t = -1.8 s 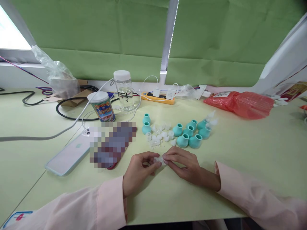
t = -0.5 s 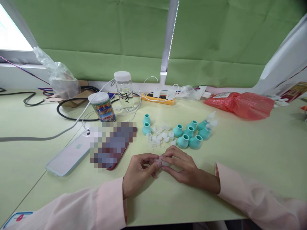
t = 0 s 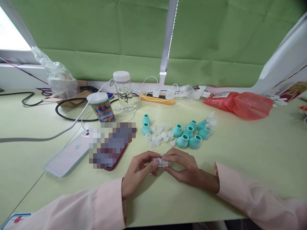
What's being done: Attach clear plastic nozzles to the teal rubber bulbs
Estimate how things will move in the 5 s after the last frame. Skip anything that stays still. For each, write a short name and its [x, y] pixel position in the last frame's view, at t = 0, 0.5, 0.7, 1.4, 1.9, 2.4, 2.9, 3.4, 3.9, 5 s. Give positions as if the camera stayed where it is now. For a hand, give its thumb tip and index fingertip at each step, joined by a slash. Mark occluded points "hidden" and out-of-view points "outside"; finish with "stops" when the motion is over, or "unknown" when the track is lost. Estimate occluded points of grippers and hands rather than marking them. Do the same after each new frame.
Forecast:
teal rubber bulb: [182, 141] [182, 141] [182, 141] [182, 141] [182, 141] [183, 142] [174, 158] [174, 163] [172, 165] [150, 164]
clear plastic nozzle: [161, 163] [162, 168] [162, 166] [161, 165] [161, 163] [156, 153] [157, 155] [161, 162] [159, 164] [146, 148]
left hand: [161, 161]/[163, 158] [164, 169]/[160, 169] [163, 165]/[164, 165] [161, 162]/[164, 163] [161, 161]/[162, 159] [157, 155]/[157, 151] [157, 154]/[158, 153] [163, 164]/[163, 162] [164, 166]/[164, 162] [151, 151]/[153, 150]
right hand: [165, 167]/[162, 162] [166, 170]/[161, 168] [167, 168]/[162, 166] [165, 167]/[161, 164] [171, 166]/[169, 152] [180, 141]/[185, 139] [170, 164]/[173, 155] [168, 165]/[170, 163] [168, 167]/[167, 165] [170, 164]/[168, 147]

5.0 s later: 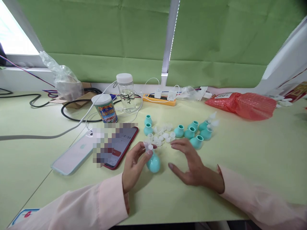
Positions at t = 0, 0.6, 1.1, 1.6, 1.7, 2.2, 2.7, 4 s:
teal rubber bulb: [153, 163] [150, 165] [151, 169] [153, 173] [153, 174] [152, 175] [185, 113] [181, 122]
clear plastic nozzle: [149, 148] [161, 158] [162, 163] [163, 168] [163, 168] [162, 169] [200, 104] [183, 116]
white cone tip: hidden [172, 152] [169, 159] [169, 164] [169, 165] [168, 166] [207, 99] [185, 113]
left hand: [154, 151]/[156, 150] [162, 164]/[164, 161] [165, 169]/[169, 164] [164, 172]/[168, 170] [164, 172]/[168, 171] [164, 174]/[168, 168] [156, 162]/[163, 159] [158, 169]/[165, 172]
right hand: [172, 163]/[170, 147] [174, 152]/[177, 152] [173, 162]/[172, 158] [173, 167]/[169, 165] [173, 168]/[169, 166] [171, 172]/[169, 169] [209, 96]/[208, 101] [156, 147]/[156, 141]

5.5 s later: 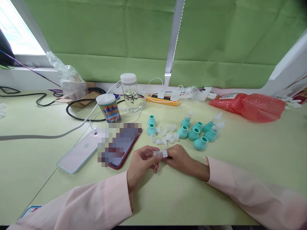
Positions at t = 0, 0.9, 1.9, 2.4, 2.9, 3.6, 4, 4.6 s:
left hand: [163, 155]/[160, 152] [161, 151]/[162, 154] [163, 153]/[167, 161] [163, 156]/[168, 168] [161, 154]/[167, 173] [163, 152]/[168, 167] [159, 148]/[161, 161] [163, 156]/[163, 150]
right hand: [162, 156]/[164, 162] [167, 153]/[165, 153] [169, 158]/[163, 158] [166, 163]/[163, 145] [165, 162]/[162, 153] [164, 163]/[162, 156] [171, 149]/[168, 139] [173, 143]/[168, 140]

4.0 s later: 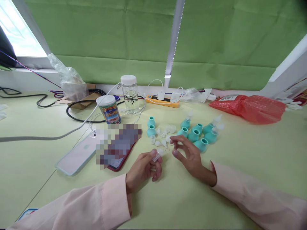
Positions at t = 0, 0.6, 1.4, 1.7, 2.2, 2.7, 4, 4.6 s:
teal rubber bulb: [151, 131] [151, 131] [151, 132] [153, 125] [182, 163] [181, 169] [155, 170] [153, 167]
clear plastic nozzle: [158, 155] [157, 154] [159, 157] [159, 155] [163, 160] [165, 165] [157, 153] [163, 160]
white cone tip: hidden hidden hidden hidden [172, 147] [172, 147] [172, 147] [174, 153]
left hand: [158, 150]/[161, 163] [163, 158]/[163, 152] [163, 158]/[162, 155] [163, 159]/[162, 153] [165, 162]/[164, 157] [168, 167]/[167, 164] [162, 157]/[165, 157] [166, 166]/[167, 165]
right hand: [171, 151]/[168, 141] [173, 145]/[167, 142] [152, 132]/[154, 125] [156, 127]/[156, 124] [176, 168]/[176, 159] [175, 170]/[174, 165] [177, 151]/[176, 145] [176, 153]/[176, 153]

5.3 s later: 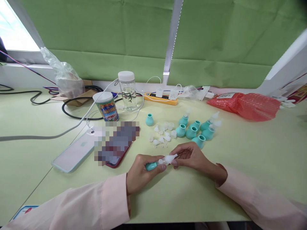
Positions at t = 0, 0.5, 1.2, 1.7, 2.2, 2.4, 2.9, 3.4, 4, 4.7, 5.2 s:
teal rubber bulb: [151, 166] [152, 171] [169, 139] [175, 118] stops
teal rubber bulb: [150, 119] [150, 119] [150, 119] [150, 119] [150, 119] [150, 119] [149, 121] [170, 162] [169, 163] [169, 163] [176, 155]
clear plastic nozzle: [162, 162] [163, 166] [183, 125] [177, 110] stops
clear plastic nozzle: [151, 138] [151, 138] [151, 138] [151, 138] [151, 138] [151, 138] [151, 138] [151, 138] [154, 142] [156, 148] [160, 155]
white cone tip: [170, 158] [169, 164] [189, 119] [179, 106] stops
left hand: [167, 165]/[172, 167] [167, 169]/[171, 172] [160, 166]/[161, 144] [158, 164]/[166, 162] [158, 165]/[166, 164] [157, 166]/[166, 165] [158, 166]/[165, 165] [153, 154]/[158, 148] [153, 148]/[157, 134] [157, 148]/[155, 141] [161, 157]/[157, 152]
right hand: [174, 166]/[171, 158] [172, 167]/[176, 167] [187, 115]/[192, 122] [179, 106]/[181, 107] [178, 106]/[179, 105] [169, 108]/[169, 99] [151, 121]/[147, 118] [172, 161]/[168, 157] [164, 137]/[157, 129] [173, 155]/[167, 142] [170, 159]/[169, 154]

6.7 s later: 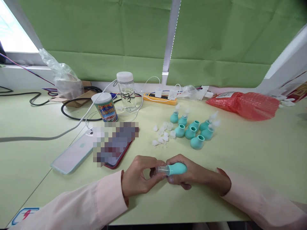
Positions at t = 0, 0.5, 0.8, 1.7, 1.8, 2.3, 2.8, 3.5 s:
teal rubber bulb: [177, 169] [181, 160] [181, 164] [175, 177] [177, 178] [181, 183] stops
clear plastic nozzle: [163, 170] [170, 146] [170, 148] [165, 157] [165, 158] [165, 162] stops
left hand: [166, 174]/[169, 169] [156, 152]/[159, 147] [155, 151]/[157, 154] [164, 163]/[161, 159] [165, 164]/[161, 160] [166, 167]/[167, 153] [166, 166]/[167, 157] [167, 173]/[165, 156]
right hand: [168, 181]/[168, 178] [177, 148]/[168, 155] [175, 149]/[169, 160] [168, 159]/[168, 173] [169, 160]/[168, 175] [170, 162]/[169, 182] stops

